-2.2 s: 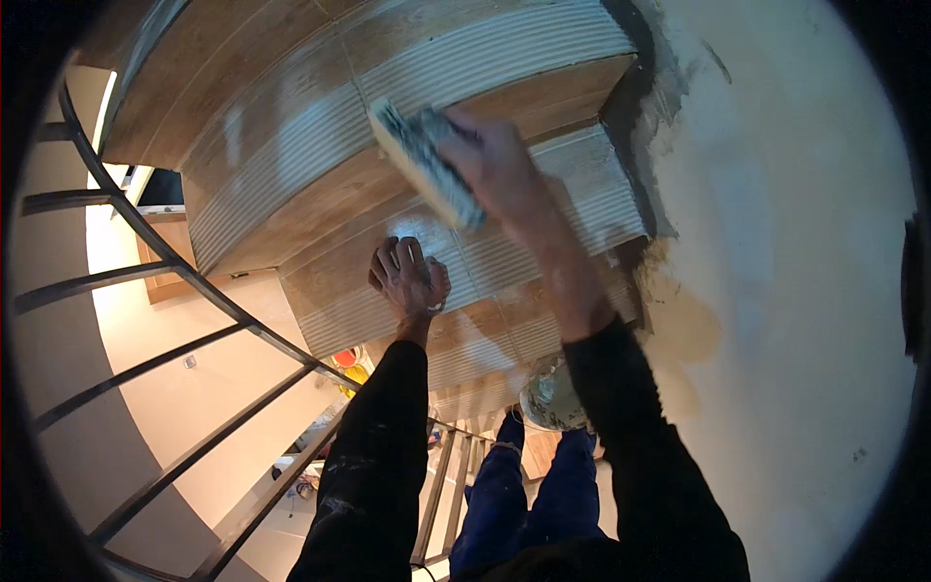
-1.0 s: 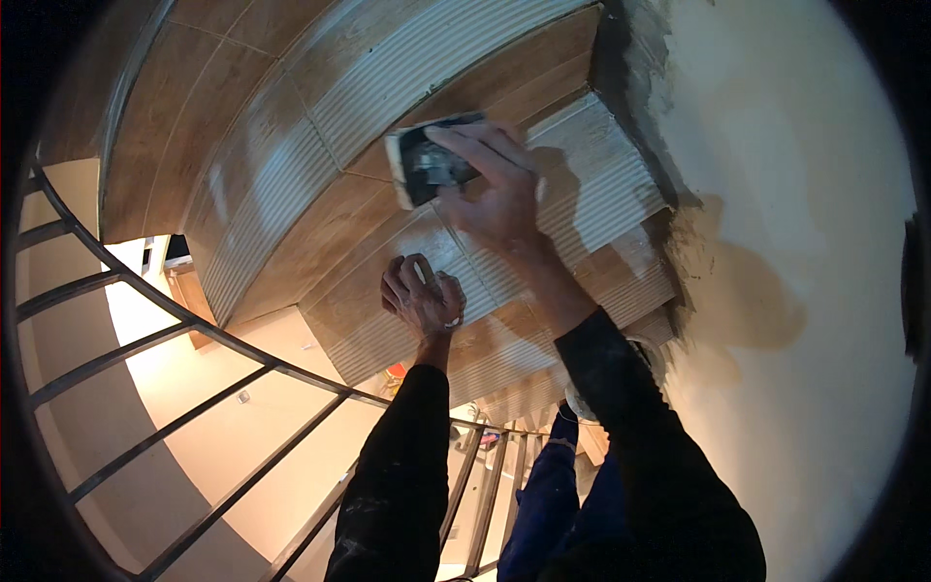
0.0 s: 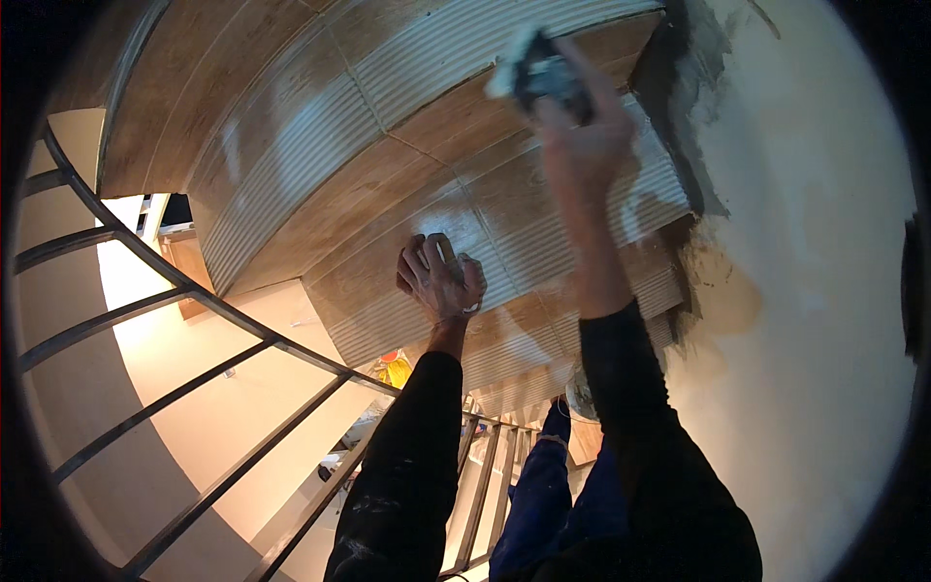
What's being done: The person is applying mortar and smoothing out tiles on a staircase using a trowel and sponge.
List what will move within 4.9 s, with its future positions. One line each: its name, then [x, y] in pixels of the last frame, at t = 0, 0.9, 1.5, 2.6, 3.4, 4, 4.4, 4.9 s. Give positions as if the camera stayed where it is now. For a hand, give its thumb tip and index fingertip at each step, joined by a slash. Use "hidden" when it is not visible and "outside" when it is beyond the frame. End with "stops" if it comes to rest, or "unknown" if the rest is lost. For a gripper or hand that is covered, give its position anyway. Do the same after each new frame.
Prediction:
rubber grout float: [538, 80] [570, 92] [485, 120] [464, 153] [438, 127] [356, 206] [507, 92] [394, 223]
right hand: [551, 93]/[560, 42] [557, 127]/[564, 82] [487, 162]/[466, 129] [481, 174]/[455, 151] [452, 169]/[418, 155] [380, 217]/[362, 181] [498, 84]/[497, 46] [421, 225]/[382, 195]

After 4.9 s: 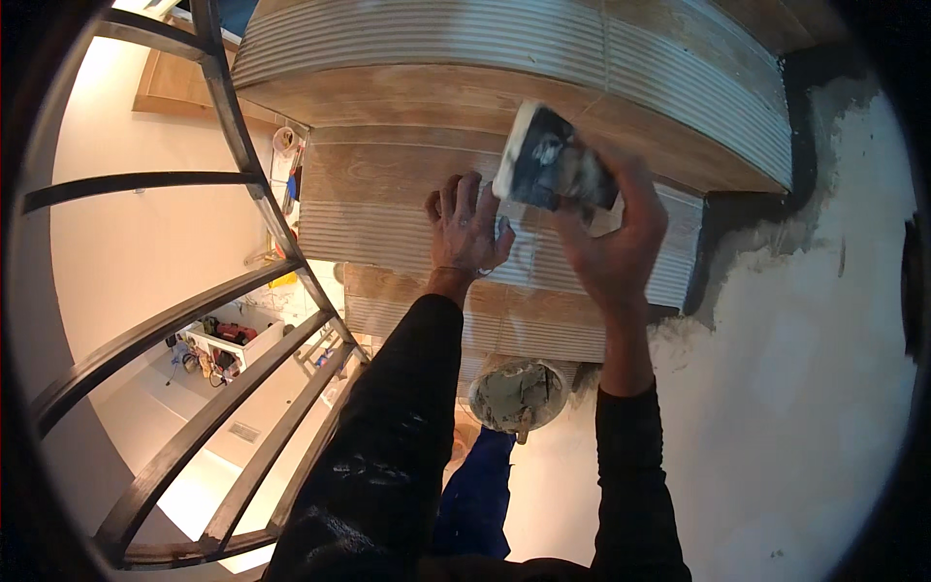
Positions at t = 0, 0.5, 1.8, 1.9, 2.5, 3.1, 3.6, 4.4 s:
rubber grout float: [553, 163] [564, 139] [413, 91] [464, 110] [601, 118] [610, 98] [527, 108] [431, 88]
right hand: [571, 185]/[576, 135] [561, 163]/[580, 130] [433, 124]/[455, 79] [442, 139]/[446, 102] [564, 138]/[604, 121] [623, 84]/[602, 97] [508, 152]/[500, 120] [413, 130]/[407, 92]

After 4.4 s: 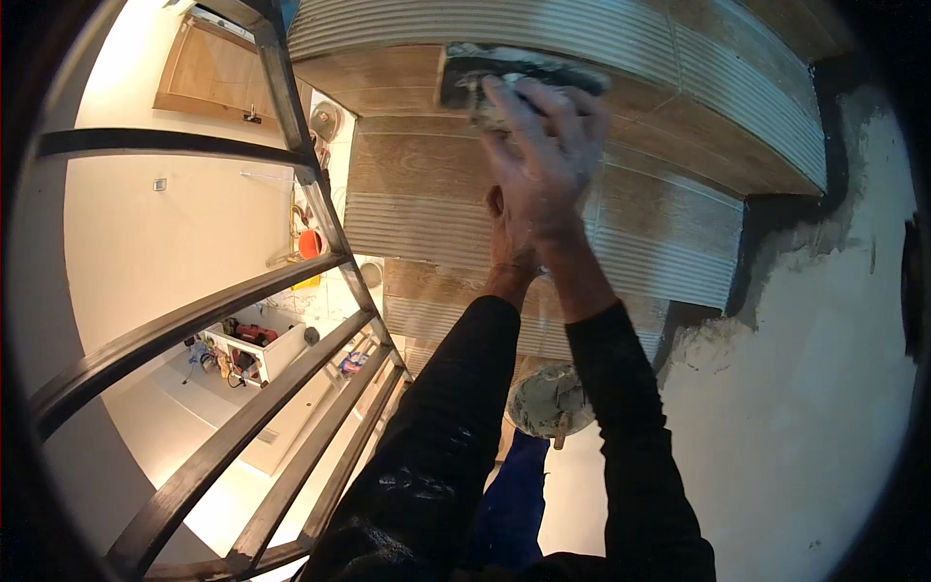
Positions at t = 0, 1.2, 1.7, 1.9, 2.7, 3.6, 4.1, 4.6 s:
rubber grout float: [516, 80] [506, 115] [492, 68] [489, 121] [577, 87] [562, 406] [525, 386] [586, 419]
left hand: [570, 225]/[545, 180] [575, 220]/[552, 180] [576, 219]/[561, 180] [581, 224]/[566, 184] [583, 222]/[566, 183] [548, 182]/[542, 158] [462, 158]/[443, 139] [475, 178]/[441, 146]
right hand: [492, 122]/[497, 80] [492, 153]/[487, 114] [466, 115]/[449, 82] [477, 145]/[465, 111] [544, 99]/[588, 76] [569, 395]/[569, 391] [538, 369]/[540, 374] [590, 423]/[587, 403]

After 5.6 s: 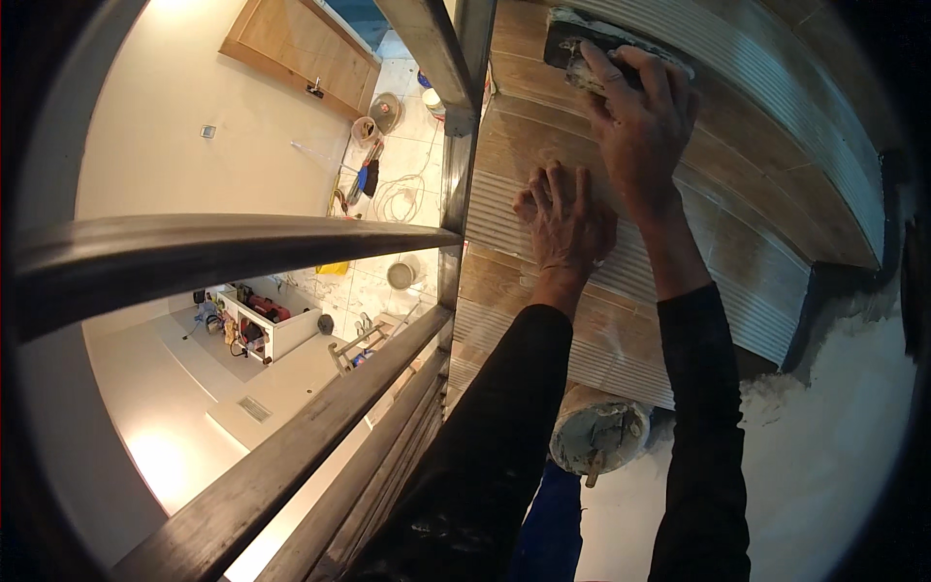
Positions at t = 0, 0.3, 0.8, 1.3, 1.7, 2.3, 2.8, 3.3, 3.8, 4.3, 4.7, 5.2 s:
rubber grout float: [611, 55] [595, 88] [595, 82] [630, 87] [594, 100] [663, 91] [637, 65] [656, 81] [572, 105] [609, 96] [599, 73] [605, 94]
right hand: [588, 99]/[578, 54] [589, 121]/[597, 73] [576, 126]/[572, 78] [600, 122]/[628, 75] [573, 135]/[561, 88] [621, 103]/[668, 76] [602, 108]/[595, 66] [647, 105]/[687, 69] [580, 121]/[593, 71] [589, 128]/[581, 87] [597, 106]/[624, 59] [605, 134]/[622, 79]

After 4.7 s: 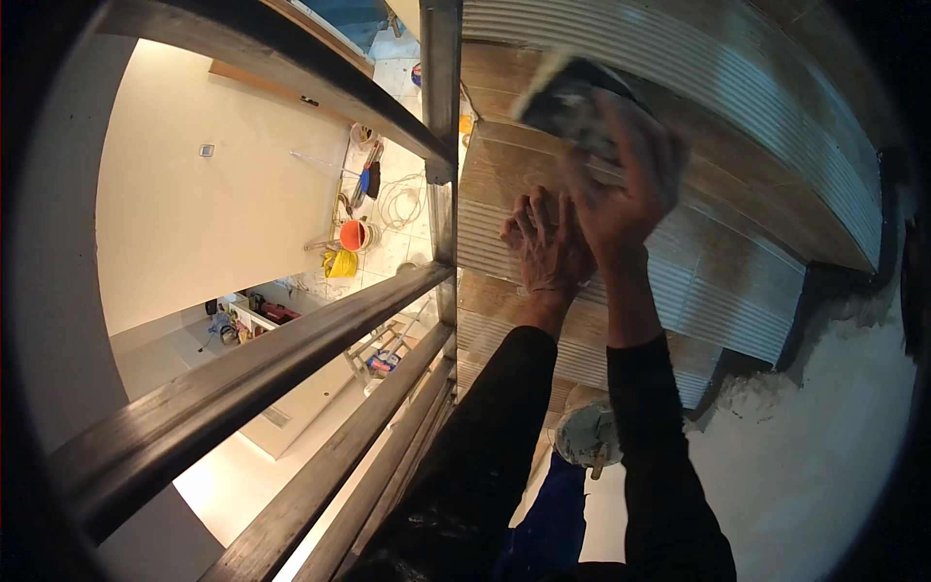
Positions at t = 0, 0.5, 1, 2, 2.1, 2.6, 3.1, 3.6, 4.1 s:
rubber grout float: [579, 108] [586, 128] [576, 94] [627, 144] [652, 148] [542, 120] [579, 151] [592, 98] [646, 402]
left hand: [589, 227]/[563, 189] [585, 226]/[555, 187] [582, 228]/[562, 192] [582, 229]/[560, 189] [583, 232]/[562, 191] [579, 222]/[555, 189] [581, 229]/[557, 190] [573, 225]/[541, 192] [577, 215]/[557, 183]
right hand: [579, 140]/[602, 94] [588, 165]/[602, 114] [597, 93]/[608, 65] [588, 180]/[600, 143] [605, 176]/[629, 144] [541, 153]/[552, 111] [581, 178]/[585, 144] [562, 123]/[605, 104] [651, 401]/[658, 376]

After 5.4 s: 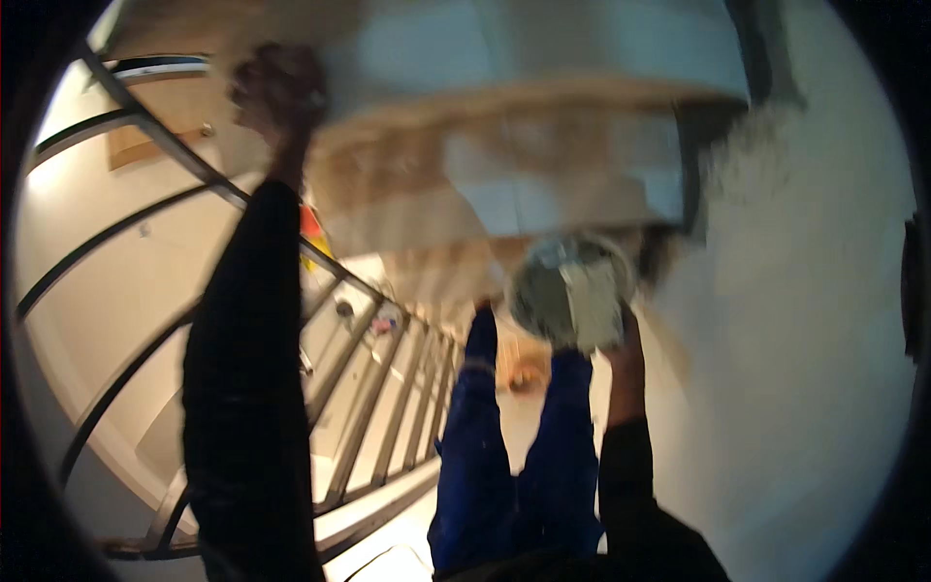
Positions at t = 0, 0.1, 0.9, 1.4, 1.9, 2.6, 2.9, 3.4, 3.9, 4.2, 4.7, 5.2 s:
rubber grout float: [594, 303] [610, 298] outside outside outside [180, 28] outside outside outside [227, 15] [181, 6] outside
left hand: [310, 52]/[275, 44] [321, 56]/[291, 49] [354, 58]/[314, 46] [366, 64]/[319, 52] [363, 63]/[318, 46] [340, 70]/[302, 63] [359, 56]/[309, 48] [367, 70]/[319, 50] [360, 63]/[311, 52] [357, 59]/[316, 51] [349, 60]/[317, 54] [357, 53]/[313, 45]
right hand: [620, 302]/[601, 291] [639, 296]/[618, 275] outside outside outside [195, 55]/[170, 13] [232, 10]/outside outside [206, 35]/[167, 35] [236, 42]/[205, 28] [200, 23]/outside [217, 31]/[170, 25]

